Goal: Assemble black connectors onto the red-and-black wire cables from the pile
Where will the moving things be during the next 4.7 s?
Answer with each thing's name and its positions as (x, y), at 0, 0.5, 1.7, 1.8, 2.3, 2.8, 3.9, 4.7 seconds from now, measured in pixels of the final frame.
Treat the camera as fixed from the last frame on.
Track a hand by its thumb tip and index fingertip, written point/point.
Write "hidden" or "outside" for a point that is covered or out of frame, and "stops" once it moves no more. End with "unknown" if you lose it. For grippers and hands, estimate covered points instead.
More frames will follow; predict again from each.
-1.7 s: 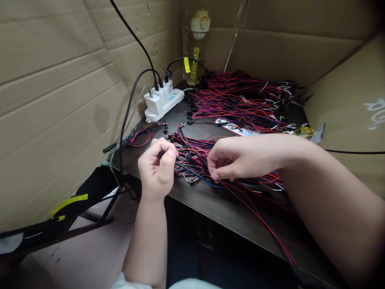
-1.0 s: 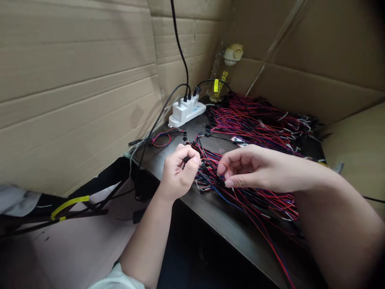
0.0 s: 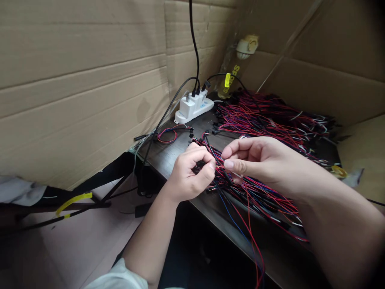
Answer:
red, black and blue wire cable: (232, 202) (231, 206) (232, 209) (231, 209) (232, 210) (232, 210) (244, 204) (242, 204)
left hand: (216, 162)/(209, 174) (218, 167)/(211, 177) (220, 170)/(213, 180) (221, 169)/(214, 178) (220, 170)/(214, 179) (219, 169)/(213, 179) (216, 165)/(213, 175) (219, 157)/(222, 153)
right hand: (220, 169)/(222, 163) (230, 177)/(223, 167) (228, 173)/(225, 162) (228, 173)/(225, 161) (226, 179)/(225, 183) (225, 175)/(225, 183) (221, 171)/(227, 181) (214, 170)/(223, 178)

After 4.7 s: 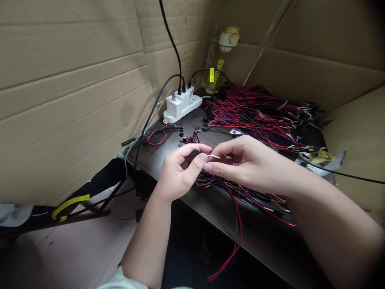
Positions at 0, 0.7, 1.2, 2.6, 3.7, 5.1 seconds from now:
red, black and blue wire cable: (233, 201) (264, 122) (271, 117) (265, 107) hidden hidden
red, black and blue wire cable: hidden hidden hidden hidden (225, 123) (211, 128)
left hand: (208, 155)/(211, 151) (185, 150)/(207, 145) (213, 165)/(212, 166) (210, 101)/(212, 108) (206, 119)/(207, 114) (229, 97)/(222, 110)
right hand: (203, 170)/(214, 176) (368, 61)/(360, 69) outside (322, 98)/(327, 102) (252, 123)/(251, 132) (204, 150)/(213, 157)

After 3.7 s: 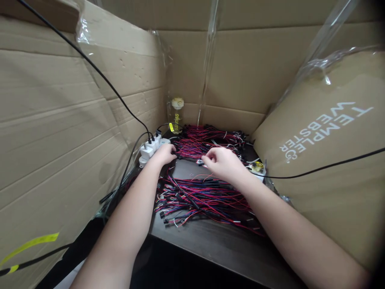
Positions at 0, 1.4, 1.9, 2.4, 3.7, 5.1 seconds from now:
red, black and blue wire cable: (189, 158) (176, 169) (174, 171) (181, 171) (182, 175) (177, 177)
left hand: (176, 157)/(177, 152) (182, 147)/(181, 155) (184, 145)/(182, 160) (181, 138)/(179, 148) (169, 136)/(171, 143) (172, 136)/(175, 144)
right hand: (203, 158)/(206, 164) (174, 188)/(182, 192) (172, 196)/(184, 195) (182, 184)/(194, 186) (221, 210)/(224, 210) (211, 209)/(210, 205)

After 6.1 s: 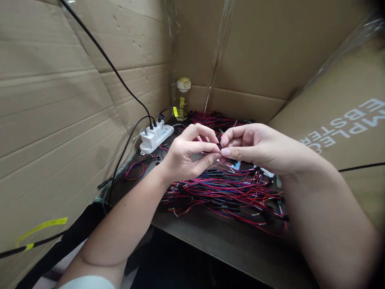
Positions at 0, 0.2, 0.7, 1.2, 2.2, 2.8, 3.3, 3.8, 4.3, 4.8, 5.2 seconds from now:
red, black and blue wire cable: (221, 161) (221, 156) (223, 165) (216, 159) (217, 131) (210, 145) (196, 154) (195, 160) (204, 157) (209, 158) (209, 150)
left hand: (222, 157)/(222, 154) (216, 151)/(214, 151) (208, 146)/(206, 148) (204, 145)/(201, 148) (204, 143)/(207, 143) (202, 137)/(204, 135) (208, 137)/(202, 152) (205, 135)/(204, 150) (217, 178)/(209, 187) unknown
right hand: (224, 156)/(225, 151) (226, 154)/(229, 150) (234, 204)/(220, 185) (218, 179)/(245, 185) (223, 136)/(227, 150) (206, 156)/(211, 164) (197, 158)/(201, 171) (203, 185)/(208, 193) (207, 135)/(210, 158) (203, 145)/(212, 164) (210, 137)/(211, 152)

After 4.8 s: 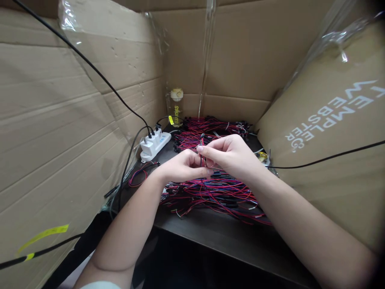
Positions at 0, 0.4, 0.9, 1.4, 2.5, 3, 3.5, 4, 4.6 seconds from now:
red, black and blue wire cable: (202, 161) (202, 153) (203, 155) (204, 154) (226, 160) (228, 176) (196, 172) (189, 173) (187, 175)
right hand: (196, 150)/(205, 165) (201, 142)/(203, 155) (204, 140)/(209, 155) (206, 151)/(212, 162) (205, 147)/(216, 150) (202, 156)/(202, 159) (194, 152)/(202, 162) (192, 167)/(195, 173) (191, 167)/(191, 169)

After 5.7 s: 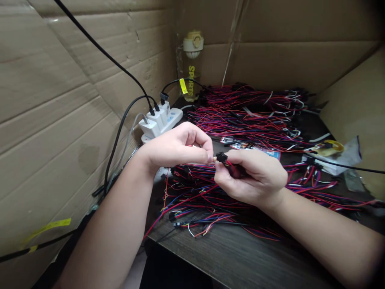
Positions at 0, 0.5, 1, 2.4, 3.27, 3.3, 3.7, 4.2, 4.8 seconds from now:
red, black and blue wire cable: (212, 183) (212, 180) (213, 182) (241, 174) (219, 182) stops
left hand: (214, 164)/(205, 166) (215, 161)/(206, 163) (212, 157)/(205, 165) (216, 142)/(216, 142) (218, 155)/(210, 153) (218, 154)/(210, 153) (223, 153)/(212, 152) (216, 151)/(209, 155) (213, 145)/(205, 151)
right hand: (216, 164)/(216, 167) (218, 159)/(219, 164) (216, 161)/(216, 167) (220, 142)/(230, 146) (223, 147)/(233, 159) (223, 146)/(233, 159) (218, 139)/(234, 156) (217, 145)/(233, 159) (216, 151)/(230, 164)

